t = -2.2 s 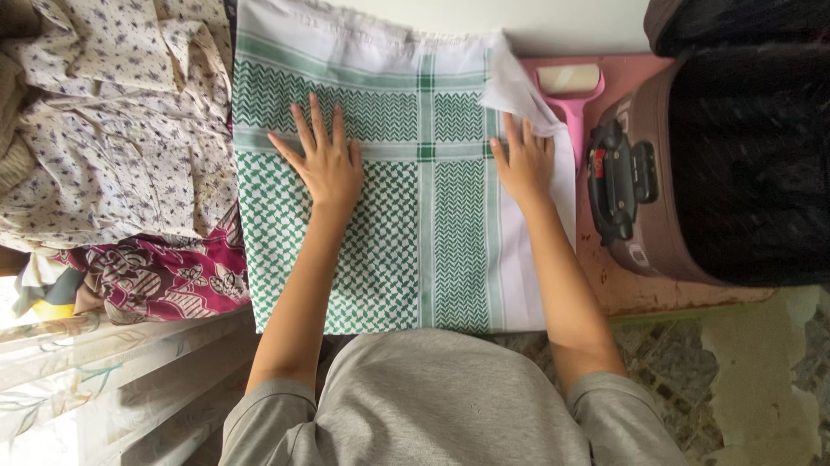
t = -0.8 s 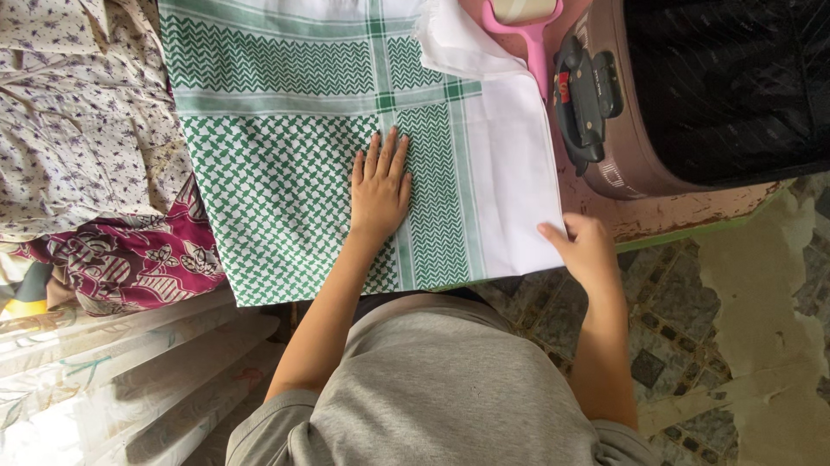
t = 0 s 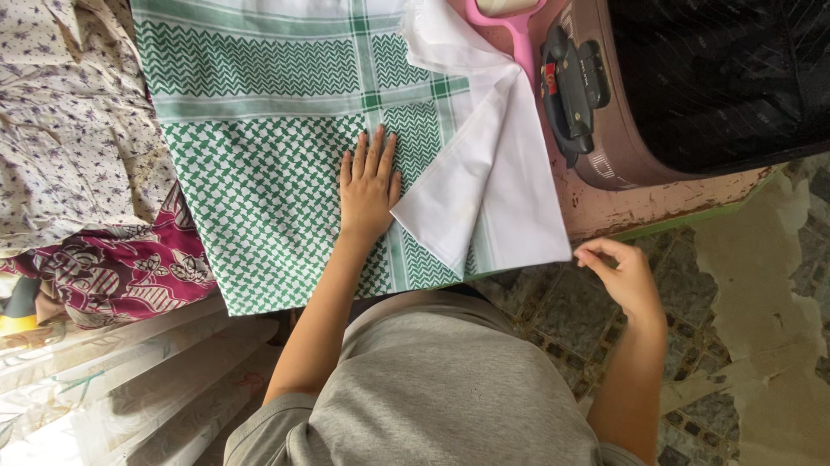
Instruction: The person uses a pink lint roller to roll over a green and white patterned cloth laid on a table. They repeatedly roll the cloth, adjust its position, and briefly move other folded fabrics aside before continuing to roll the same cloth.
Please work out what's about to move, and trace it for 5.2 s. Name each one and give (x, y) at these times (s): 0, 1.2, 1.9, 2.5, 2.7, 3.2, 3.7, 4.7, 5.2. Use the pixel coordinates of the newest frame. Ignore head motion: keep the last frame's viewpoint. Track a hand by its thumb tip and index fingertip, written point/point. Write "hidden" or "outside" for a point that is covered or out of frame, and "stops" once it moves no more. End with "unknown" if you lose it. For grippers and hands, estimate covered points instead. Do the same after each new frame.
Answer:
pink lint roller: (511, 17) (511, 17) (511, 17) (511, 17) (511, 17) (511, 17) (511, 17) (482, 92) outside
left hand: (397, 173)/(391, 135) (397, 173)/(392, 134) (399, 172)/(392, 132) (463, 223)/(473, 183) (424, 201)/(416, 161) (414, 192)/(403, 152) (436, 144)/(418, 100) (468, 29)/outside (415, 94)/(411, 56)
right hand: (579, 254)/(575, 252) (537, 259)/(553, 251) (541, 230)/(560, 219) (451, 229)/(459, 190) (511, 203)/(525, 171) (416, 193)/(416, 154) (480, 67)/(489, 41) (485, 122)/(495, 90) outside

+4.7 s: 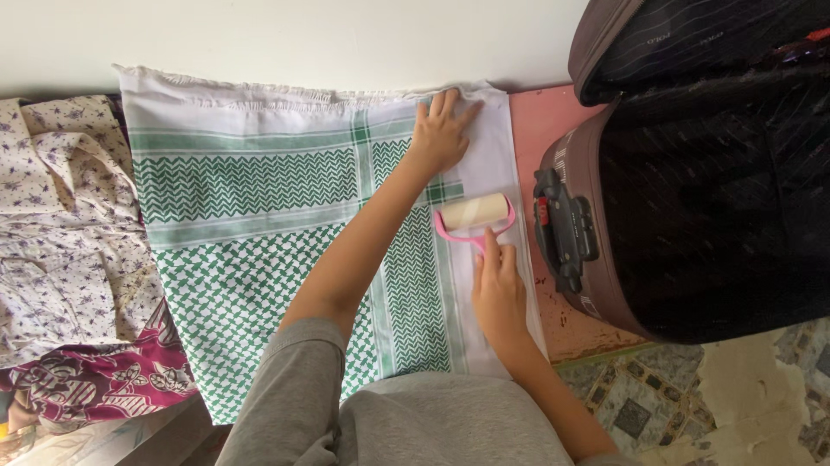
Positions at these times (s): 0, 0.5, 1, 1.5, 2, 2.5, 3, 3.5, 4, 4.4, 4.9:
pink lint roller: (477, 227) (473, 98) (503, 304) (491, 217) (538, 347) (415, 362) (492, 356) (495, 359) (509, 386) (498, 301) (487, 236)
left hand: (464, 139)/(479, 102) (409, 225)/(407, 193) (390, 268)/(378, 231) (396, 284)/(378, 245) (383, 379)/(374, 341) (367, 370)/(363, 335) (387, 391)/(354, 336) (388, 390)/(354, 332) (453, 408)/(461, 390) (474, 402)/(491, 391) (485, 396)/(500, 390)
right hand: (479, 257)/(490, 227) (476, 122)/(481, 100) (508, 323)/(513, 300) (491, 248)/(501, 220) (550, 366)/(564, 336) (429, 376)/(436, 363) (504, 372)/(510, 361) (504, 374)/(511, 364) (531, 425)/(536, 393) (505, 342)/(506, 318) (489, 268)/(496, 264)

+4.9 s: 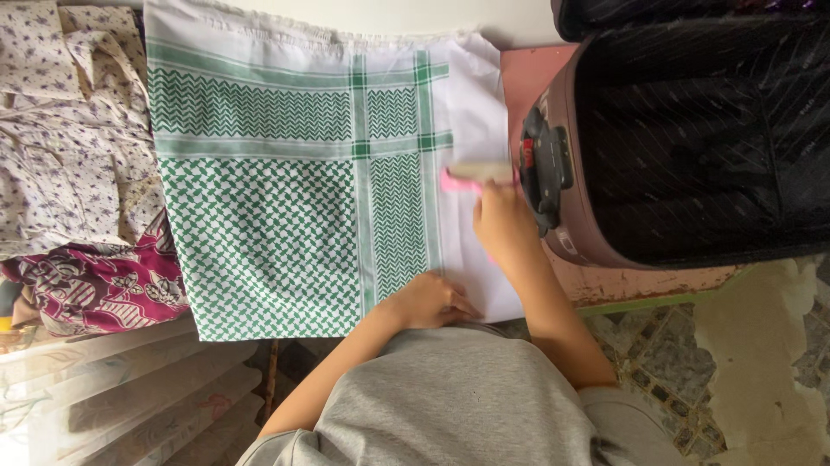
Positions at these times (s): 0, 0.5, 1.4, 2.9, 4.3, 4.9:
pink lint roller: (481, 177) (486, 101) (447, 182) (447, 182) (422, 123) (460, 57)
left hand: (468, 322)/(483, 317) (413, 207)/(421, 196) (380, 184)/(376, 158) (385, 92)/(374, 58) (393, 178)/(376, 141) (393, 180)/(383, 145)
right hand: (480, 200)/(487, 197) (473, 136)/(492, 108) (485, 77)/(497, 59) (463, 86)/(476, 52) (417, 148)/(425, 120) (454, 93)/(465, 58)

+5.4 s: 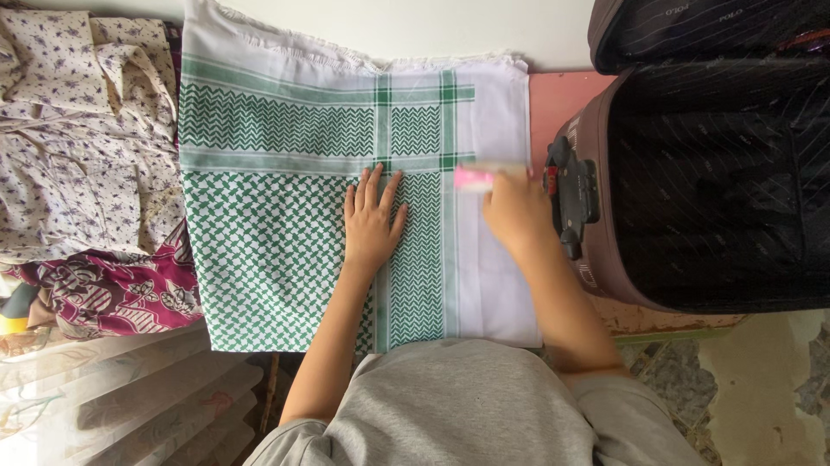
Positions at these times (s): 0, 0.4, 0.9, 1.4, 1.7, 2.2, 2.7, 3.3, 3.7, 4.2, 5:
pink lint roller: (492, 179) (499, 117) (498, 278) (504, 311) (523, 327) (463, 317) (498, 324) (496, 266) (486, 203) (495, 102) (501, 106)
left hand: (404, 206)/(397, 172) (420, 222)/(397, 176) (448, 312)/(411, 251) (444, 350)/(405, 283) (441, 356)/(402, 288) (432, 360)/(379, 295) (447, 359)/(448, 332) (458, 354)/(464, 342) (482, 353)/(510, 339) (494, 330)/(517, 332) (381, 224)/(378, 197)
right hand: (495, 192)/(500, 183) (494, 149)/(505, 118) (505, 311)/(501, 278) (514, 339)/(511, 318) (540, 346)/(547, 327) (478, 332)/(490, 328) (513, 339)/(534, 328) (505, 295)/(503, 273) (485, 230)/(494, 213) (491, 138)/(505, 109) (488, 147)/(509, 113)

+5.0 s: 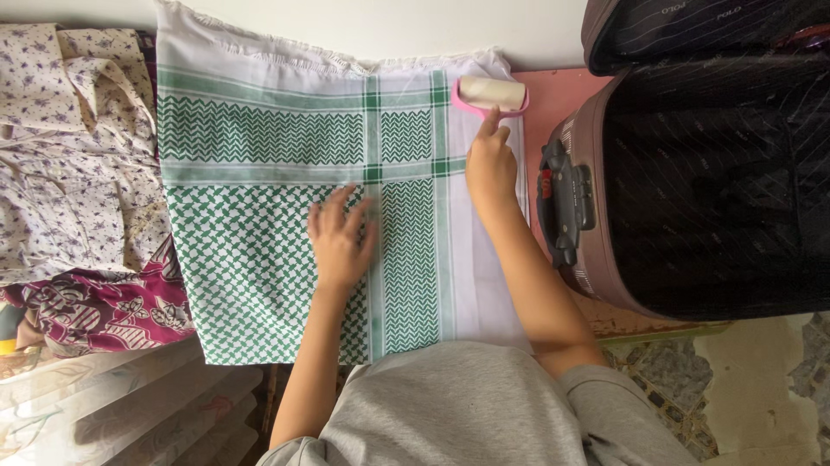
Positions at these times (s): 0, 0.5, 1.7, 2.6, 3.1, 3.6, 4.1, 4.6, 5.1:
green and white patterned cloth: (340, 201) (338, 204) (297, 246) (283, 242) (314, 162) (341, 152) (333, 195) (345, 202) (344, 193)
pink lint roller: (492, 101) (492, 266) (460, 123) (396, 107) hidden hidden hidden hidden hidden
left hand: (369, 225)/(366, 197) (219, 263)/(169, 273) (265, 305)/(261, 278) (42, 277)/(35, 250) (52, 133)/(10, 88) (150, 61)/outside (183, 256)/(147, 251) (183, 305)/(171, 311) (362, 274)/(364, 242)
right hand: (478, 143)/(499, 109) (498, 302)/(497, 268) (457, 168)/(483, 123) (470, 152)/(482, 151) (652, 76)/(642, 70) unknown

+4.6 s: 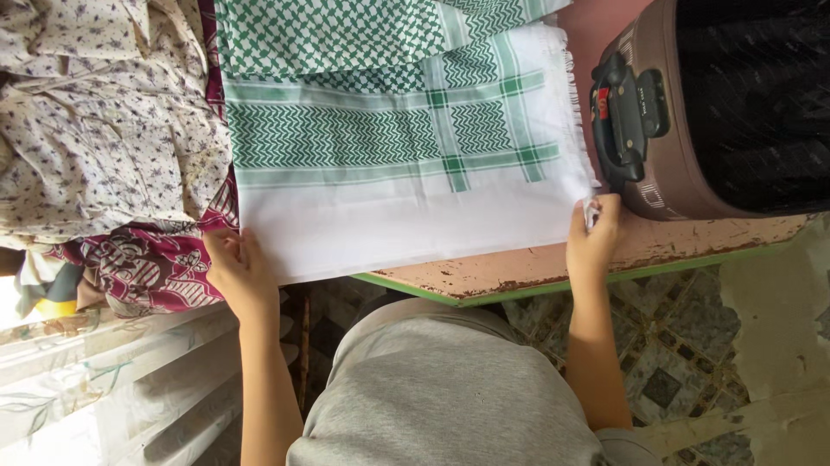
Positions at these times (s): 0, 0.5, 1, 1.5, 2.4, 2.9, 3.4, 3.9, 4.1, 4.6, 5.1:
pink lint roller: hidden hidden hidden hidden (552, 148) (530, 101) (535, 204) (542, 189) (551, 245) (514, 136) (532, 224)
left hand: (251, 231)/(239, 237) (420, 204)/(423, 169) (424, 190)/(416, 159) (505, 107)/(506, 62) (474, 206)/(483, 173) (472, 236)/(483, 202) (469, 251)/(474, 216) (457, 244)/(452, 214) (460, 245)/(454, 214) (452, 244)/(453, 216) (436, 241)/(440, 223)
right hand: (573, 203)/(587, 201) (425, 200)/(423, 160) (534, 140)/(553, 110) (539, 70)/(541, 78) (572, 186)/(582, 154) (517, 142)/(540, 108) (538, 229)/(539, 204) (547, 216)/(539, 195) (554, 266)/(550, 244) (513, 170)/(520, 142) (554, 236)/(557, 218)

